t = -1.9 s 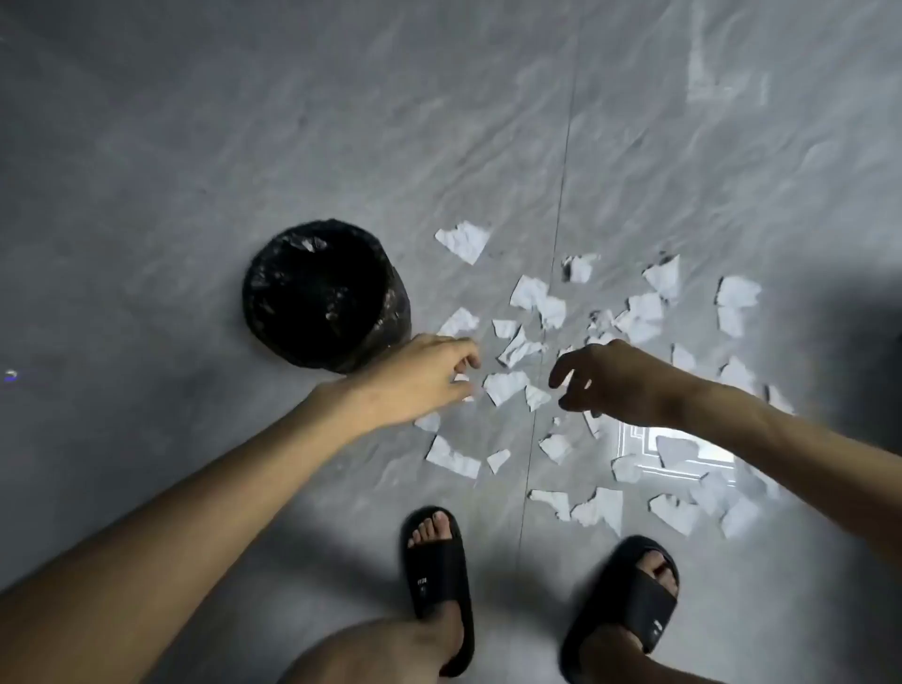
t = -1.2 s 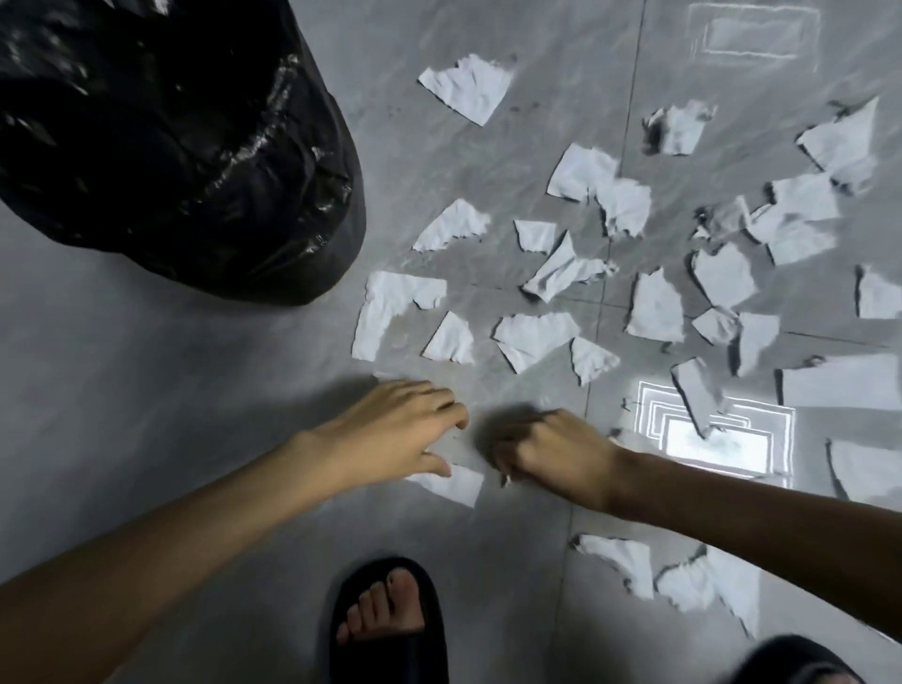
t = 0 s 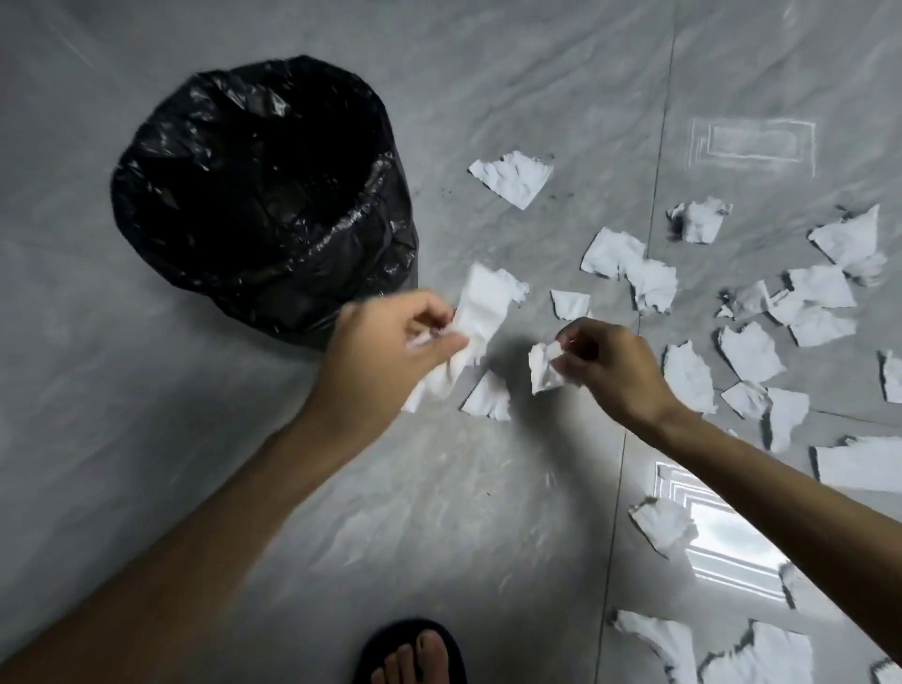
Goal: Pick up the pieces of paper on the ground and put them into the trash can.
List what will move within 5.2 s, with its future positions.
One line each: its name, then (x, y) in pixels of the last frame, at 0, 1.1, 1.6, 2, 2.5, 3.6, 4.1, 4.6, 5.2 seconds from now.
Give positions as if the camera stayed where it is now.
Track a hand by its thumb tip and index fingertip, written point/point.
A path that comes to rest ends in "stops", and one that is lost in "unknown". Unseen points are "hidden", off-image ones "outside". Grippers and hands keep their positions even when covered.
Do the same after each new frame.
L-shaped white paper scrap: (419, 388) (419, 388) (419, 388) (473, 343) (516, 336) (283, 230) hidden hidden hidden
small triangular paper scrap: (488, 398) (488, 398) (485, 421) (547, 368) (597, 342) hidden hidden hidden hidden
twisted white paper scrap: (580, 351) (580, 351) (580, 351) (546, 371) (596, 344) (313, 195) hidden hidden hidden
white paper scrap: (512, 288) (512, 288) (512, 288) (512, 288) (528, 304) hidden hidden hidden hidden
small white paper scrap: (569, 305) (569, 305) (569, 305) (569, 305) (569, 305) (569, 305) (569, 305) (573, 311) (609, 267)
white paper scrap: (688, 377) (688, 377) (688, 377) (688, 377) (688, 377) (688, 377) (688, 377) (677, 360) (690, 342)
left hand: (466, 325)/(455, 318) (262, 187)/(267, 168) (446, 372)/(445, 331) (474, 331)/(469, 328) (512, 303)/(512, 303) (240, 188)/(237, 152) (543, 279)/(542, 250) (580, 317)/(571, 308) (608, 277)/(601, 268)
right hand: (561, 353)/(563, 351) (368, 120)/(348, 114) (502, 407)/(484, 397) (572, 373)/(549, 357) (590, 335)/(589, 345) (329, 148)/(312, 118) (667, 372)/(664, 331) (695, 378)/(689, 374) (680, 307)/(688, 282)

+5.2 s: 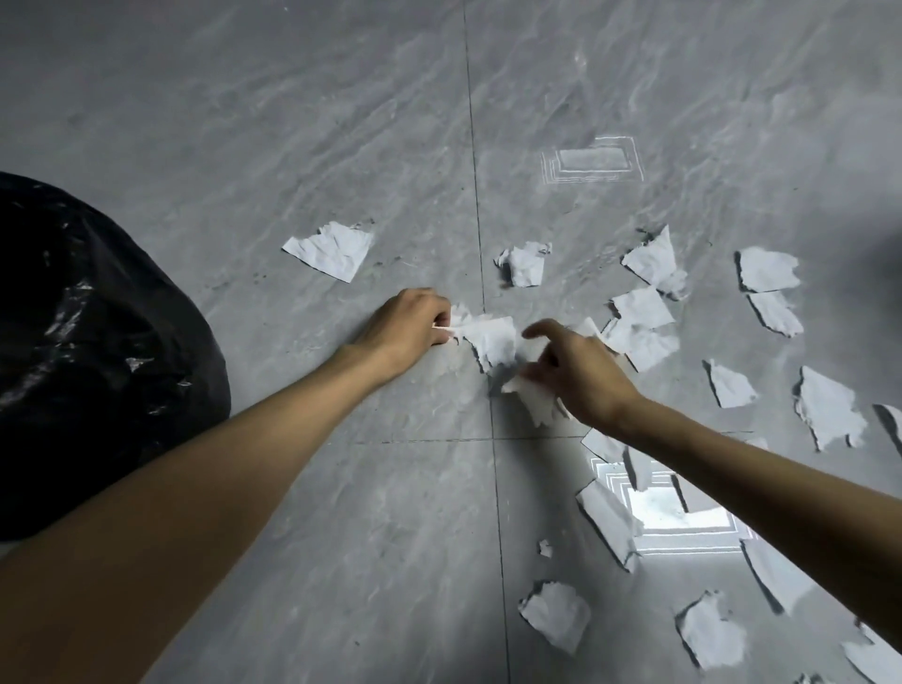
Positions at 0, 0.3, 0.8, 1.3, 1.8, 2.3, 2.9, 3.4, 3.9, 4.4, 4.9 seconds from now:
small white paper scrap: (448, 326) (407, 315) outside hidden hidden hidden hidden hidden hidden hidden hidden
white paper scrap: (459, 322) (413, 311) outside outside hidden hidden hidden hidden hidden hidden hidden
white paper scrap: (493, 341) (469, 358) (296, 334) hidden hidden hidden hidden hidden hidden hidden hidden
white paper scrap: (536, 395) (497, 384) (292, 343) hidden hidden hidden hidden hidden hidden hidden hidden
triangular white paper scrap: (331, 250) (331, 250) (331, 250) (331, 250) (331, 250) (368, 256) (487, 352) (564, 631) (504, 476) outside outside
crumpled white paper scrap: (523, 264) (523, 264) (523, 264) (523, 264) (523, 264) (523, 264) (618, 392) (613, 437) (600, 425) (212, 254) hidden
white paper scrap: (555, 615) (555, 615) (555, 615) (555, 615) (555, 615) (555, 615) (555, 615) (573, 630) (507, 473) outside outside
small white paper scrap: (603, 444) (603, 444) (603, 444) (603, 444) (603, 444) (603, 444) (603, 444) (609, 434) (595, 423) (235, 263) hidden
white paper scrap: (639, 450) (639, 450) (639, 450) (639, 450) (639, 450) (639, 450) (639, 450) (621, 472) (572, 444) (335, 308) (343, 360)
left hand: (446, 338)/(437, 331) (401, 333)/(390, 333) outside outside (323, 257)/(326, 228) (350, 266)/(356, 260) (472, 357)/(476, 356) (557, 614)/(560, 614) (498, 493)/(502, 492) outside outside
right hand: (517, 360)/(520, 332) (483, 368)/(493, 351) (278, 293)/(287, 300) outside (465, 322)/(451, 317) (531, 286)/(522, 242) (624, 414)/(624, 399) (631, 452)/(616, 444) (586, 445)/(586, 429) (176, 275)/(149, 263) outside

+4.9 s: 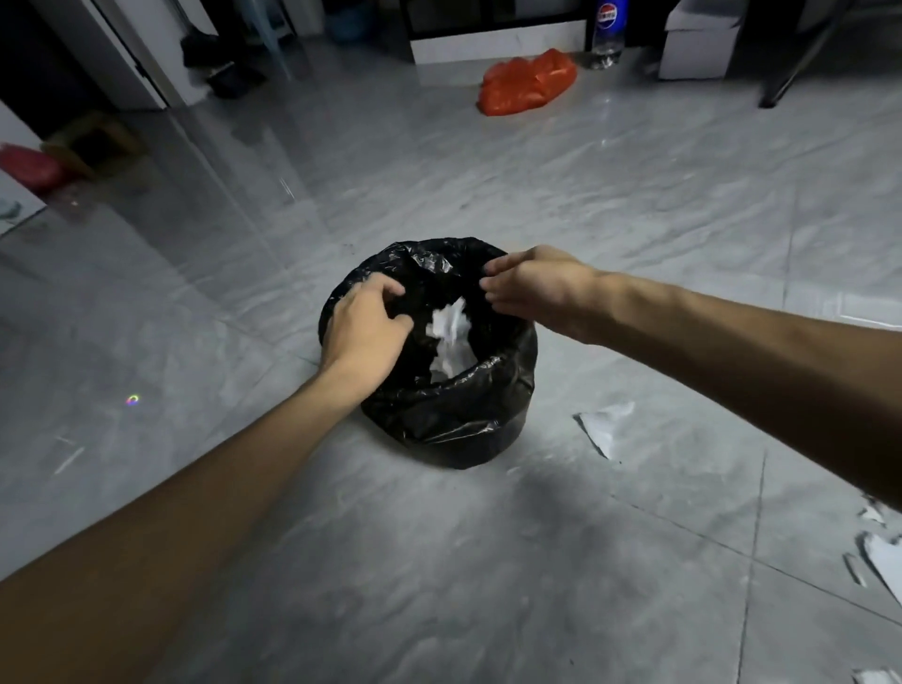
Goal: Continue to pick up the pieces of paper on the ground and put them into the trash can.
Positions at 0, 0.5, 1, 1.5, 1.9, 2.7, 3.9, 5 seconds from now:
white paper scrap: (606, 427) (606, 427) (632, 468) outside (723, 626) (596, 302) hidden hidden
white paper strip: outside outside outside outside outside (679, 419) hidden hidden
L-shaped white paper scrap: outside outside outside outside outside (595, 315) hidden hidden
left hand: (400, 317)/(401, 290) (631, 449)/(639, 410) (635, 458)/(638, 455) outside outside (592, 293)/(593, 293) (540, 369)/(539, 344) (714, 463)/(725, 415)
right hand: (487, 288)/(482, 279) (778, 543)/(758, 524) outside outside outside (666, 411)/(668, 403) (781, 622)/(774, 605) (761, 336)/(740, 323)

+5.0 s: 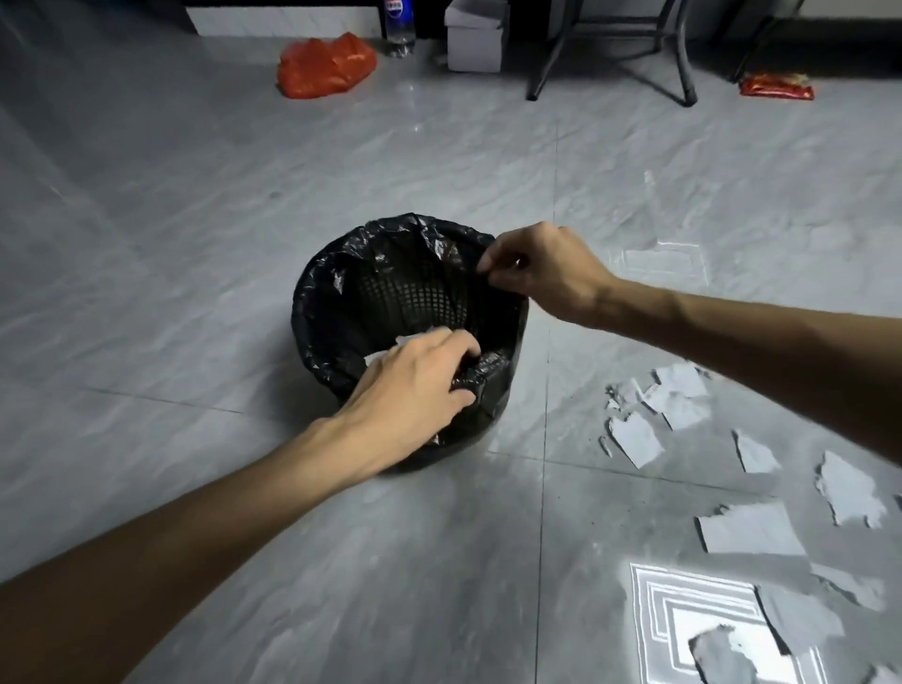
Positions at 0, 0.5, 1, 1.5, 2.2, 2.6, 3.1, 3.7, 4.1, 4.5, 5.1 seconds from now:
large torn paper scrap: outside outside outside (687, 609) (684, 517) (700, 509) (704, 489) (507, 206) (434, 353) hidden hidden
rounded white paper scrap: (722, 657) (722, 657) outside (688, 600) (691, 498) (710, 490) (716, 466) (512, 180) hidden hidden hidden
white paper scrap: (636, 439) (636, 439) (636, 439) (619, 448) (581, 490) (620, 428) (644, 398) (406, 349) hidden hidden hidden
small crumpled paper scrap: (624, 396) (624, 396) (624, 396) (624, 396) (624, 396) (624, 396) (646, 395) (407, 349) hidden hidden hidden
left hand: (475, 387)/(479, 347) (627, 466)/(650, 441) (610, 476)/(634, 453) (601, 466)/(619, 447) (573, 479)/(572, 479) (621, 430)/(631, 405) (640, 383)/(644, 380) (399, 339)/(406, 319) (422, 304)/(423, 258) (672, 410)/(690, 389) (741, 541)/(762, 521)
right hand: (497, 279)/(483, 271) (729, 613)/(708, 567) outside (723, 623)/(719, 598) (704, 524)/(711, 519) (718, 516)/(731, 513) (718, 487)/(720, 484) (512, 226)/(511, 209) (523, 276)/(515, 250) (729, 420)/(713, 406) (813, 609)/(820, 608)

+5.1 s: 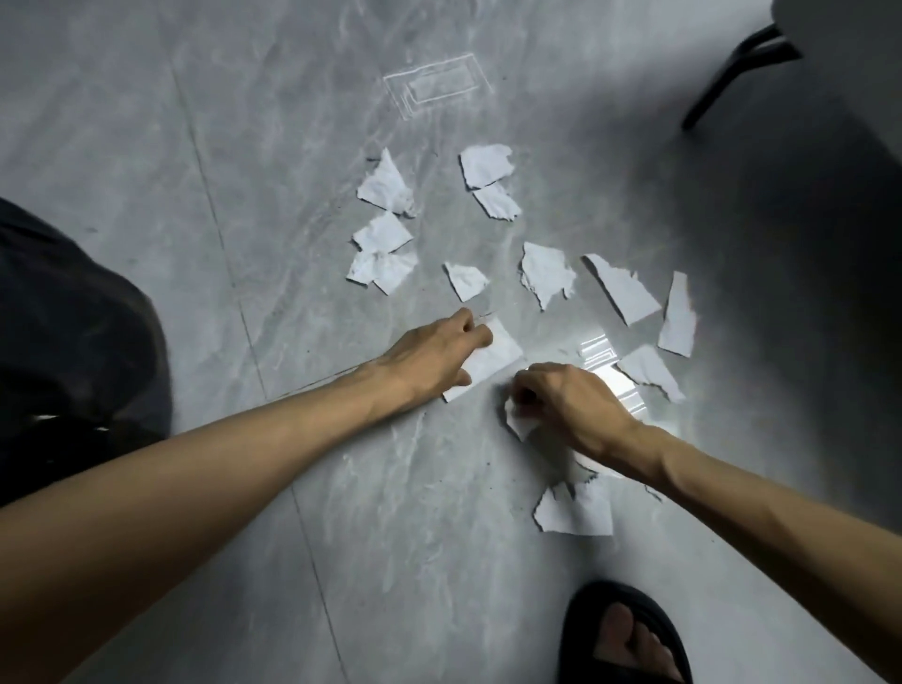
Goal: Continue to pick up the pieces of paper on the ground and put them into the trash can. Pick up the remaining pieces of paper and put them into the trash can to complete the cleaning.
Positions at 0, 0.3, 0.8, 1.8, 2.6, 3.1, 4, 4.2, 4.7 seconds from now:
rectangular white paper piece: (483, 355) (467, 360) (473, 318) outside hidden hidden hidden hidden hidden
small white paper scrap: (465, 279) (465, 279) (480, 306) outside hidden hidden hidden hidden hidden
white paper scrap: (523, 415) (564, 501) (536, 418) outside hidden hidden hidden hidden hidden
large torn paper scrap: (574, 508) (572, 515) (534, 420) outside hidden hidden hidden hidden hidden
overlapping white paper scraps: (381, 252) (381, 252) (381, 252) (381, 252) (381, 252) (391, 253) (291, 198) (188, 149) outside
pointed white paper scrap: (385, 185) (385, 185) (385, 185) (385, 185) (385, 185) (385, 185) (382, 187) (316, 246) outside
white paper scrap: (496, 202) (496, 202) (496, 202) (496, 202) (496, 202) (496, 202) (362, 233) (307, 242) outside
left hand: (467, 374)/(479, 345) (462, 356)/(458, 349) (464, 320)/(462, 315) outside (234, 215)/(251, 182) (375, 255)/(377, 240) (265, 183)/(266, 176) (136, 135)/(126, 120) outside
right hand: (525, 403)/(527, 401) (570, 493)/(564, 489) (546, 398)/(553, 405) outside (388, 216)/(382, 209) (484, 219)/(478, 204) (378, 233)/(361, 241) (303, 242)/(295, 241) outside

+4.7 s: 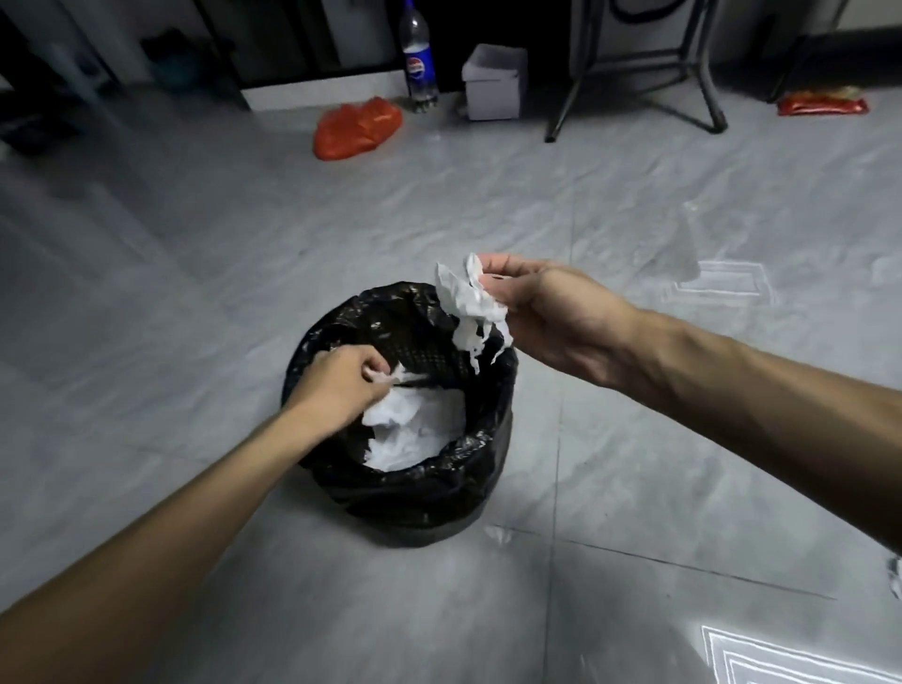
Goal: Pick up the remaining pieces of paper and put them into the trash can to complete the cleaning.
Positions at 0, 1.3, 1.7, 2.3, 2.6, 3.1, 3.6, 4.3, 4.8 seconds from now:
small white paper strip: outside outside outside outside (843, 541) (468, 374) hidden hidden hidden
white paper scrap: hidden outside outside outside (853, 622) (567, 398) hidden hidden hidden
white paper scrap: outside outside outside outside (848, 555) (475, 379) hidden hidden hidden
white paper scrap: outside outside outside outside (870, 665) (594, 418) hidden hidden hidden
left hand: (383, 383)/(389, 370) outside outside outside (839, 540)/(832, 528) (450, 382)/(446, 376) (396, 382)/(403, 351) (848, 550)/(856, 533) outside
right hand: (476, 296)/(462, 278) outside outside outside outside (585, 396)/(582, 395) (497, 366)/(487, 340) outside outside

